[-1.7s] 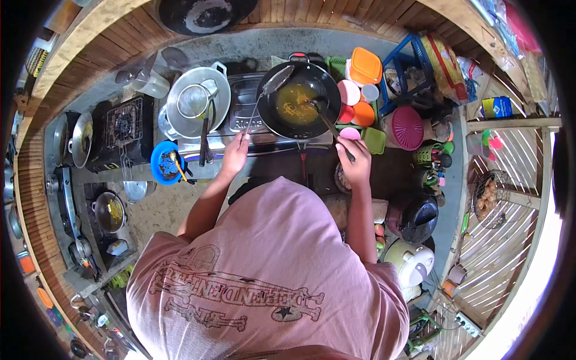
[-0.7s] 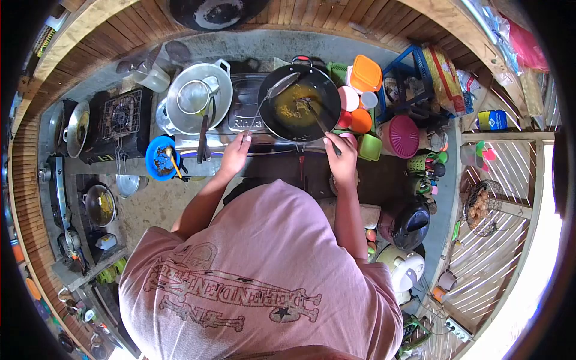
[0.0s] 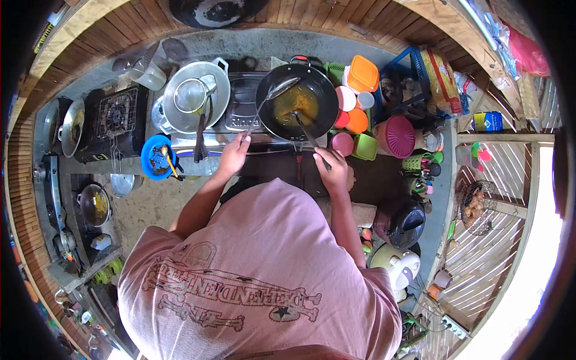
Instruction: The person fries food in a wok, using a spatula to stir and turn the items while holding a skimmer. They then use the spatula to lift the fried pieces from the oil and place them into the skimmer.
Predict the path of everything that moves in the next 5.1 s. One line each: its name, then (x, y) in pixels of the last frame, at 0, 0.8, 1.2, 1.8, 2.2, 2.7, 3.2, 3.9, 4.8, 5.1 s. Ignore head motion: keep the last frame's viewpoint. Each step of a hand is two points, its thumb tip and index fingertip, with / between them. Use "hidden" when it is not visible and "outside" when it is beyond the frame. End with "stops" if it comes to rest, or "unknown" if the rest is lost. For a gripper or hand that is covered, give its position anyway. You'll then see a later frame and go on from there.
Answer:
metal spatula with dark handle: (310, 137) (340, 119) (326, 110) (339, 118) (334, 113) (313, 118) (337, 115) (323, 112) (328, 122) (312, 115)
right hand: (317, 153)/(318, 147) (356, 133)/(353, 131) (340, 118)/(339, 117) (358, 131)/(355, 132) (354, 124)/(348, 128) (340, 133)/(335, 131) (354, 133)/(352, 131) (327, 122)/(329, 117) (334, 139)/(336, 134) (318, 129)/(320, 124)

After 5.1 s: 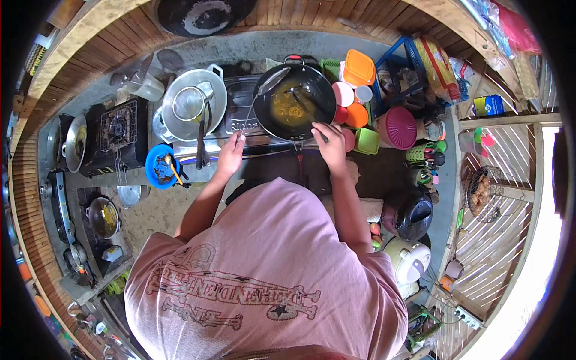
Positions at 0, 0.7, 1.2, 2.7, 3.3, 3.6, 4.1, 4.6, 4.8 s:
metal spatula with dark handle: (309, 113) (325, 134) (329, 126) (318, 114) (319, 109) (324, 118) (320, 121) (326, 122) (319, 119)
right hand: (316, 127)/(318, 122) (337, 150)/(338, 145) (364, 139)/(358, 137) (345, 122)/(342, 122) (331, 129)/(334, 123) (344, 125)/(344, 122) (342, 128)/(342, 128) (337, 126)/(338, 126) (328, 131)/(329, 126)

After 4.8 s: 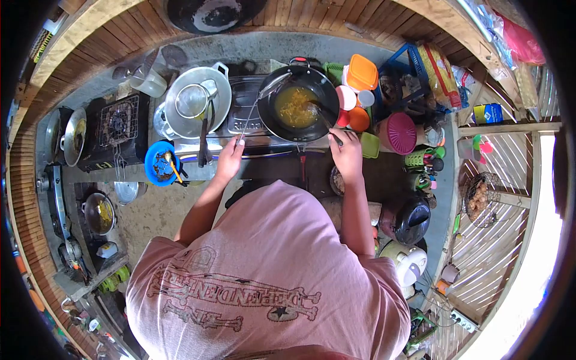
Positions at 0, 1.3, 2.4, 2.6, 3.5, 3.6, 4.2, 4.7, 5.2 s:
metal spatula with dark handle: (324, 121) (324, 142) (322, 145) (318, 138) (336, 132) (336, 131) (339, 135) (337, 129) (340, 114)
wire-handled mesh skimmer: (261, 95) (262, 96) (263, 97) (265, 97) (267, 95) (266, 95) (277, 99) (263, 93) (262, 93)
left hand: (241, 139)/(242, 133) (244, 138)/(244, 134) (244, 138)/(244, 134) (245, 138)/(245, 135) (246, 134)/(245, 129) (248, 132)/(246, 128) (256, 134)/(253, 130) (244, 131)/(245, 126) (243, 134)/(244, 129)
right hand: (332, 134)/(334, 129) (337, 159)/(338, 151) (332, 162)/(334, 154) (326, 156)/(329, 147) (347, 153)/(349, 145) (348, 154)/(350, 146) (348, 156)/(350, 148) (347, 145)/(350, 139) (354, 121)/(352, 122)

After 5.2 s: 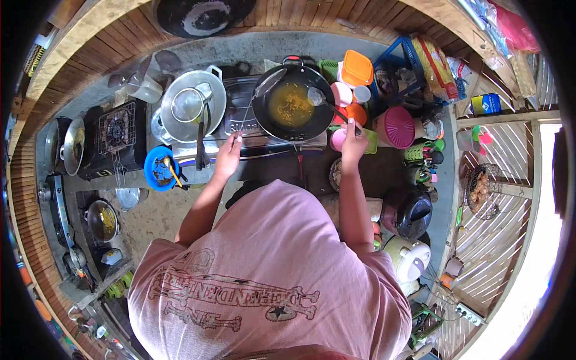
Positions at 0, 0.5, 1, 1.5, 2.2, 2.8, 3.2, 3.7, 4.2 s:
metal spatula with dark handle: (335, 111) (334, 105) (313, 101) (337, 110) (320, 113) (334, 114) (323, 118) (327, 118) (322, 111)
right hand: (349, 118)/(348, 118) (350, 119)/(348, 118) (329, 108)/(328, 106) (351, 126)/(351, 122) (345, 124)/(339, 124) (353, 127)/(352, 124) (342, 133)/(340, 128) (341, 139)/(341, 128) (335, 135)/(337, 129)

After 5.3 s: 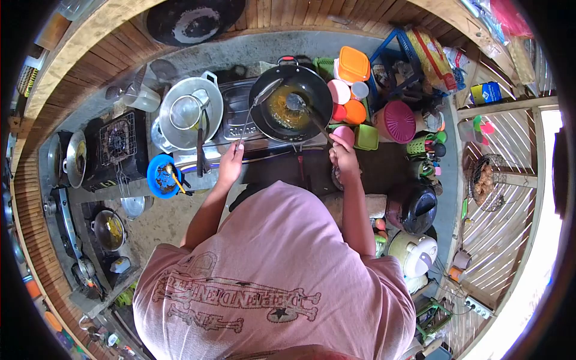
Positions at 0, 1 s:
metal spatula with dark handle: (316, 121) (325, 109)
right hand: (334, 142)/(329, 134) (350, 102)/(347, 110)

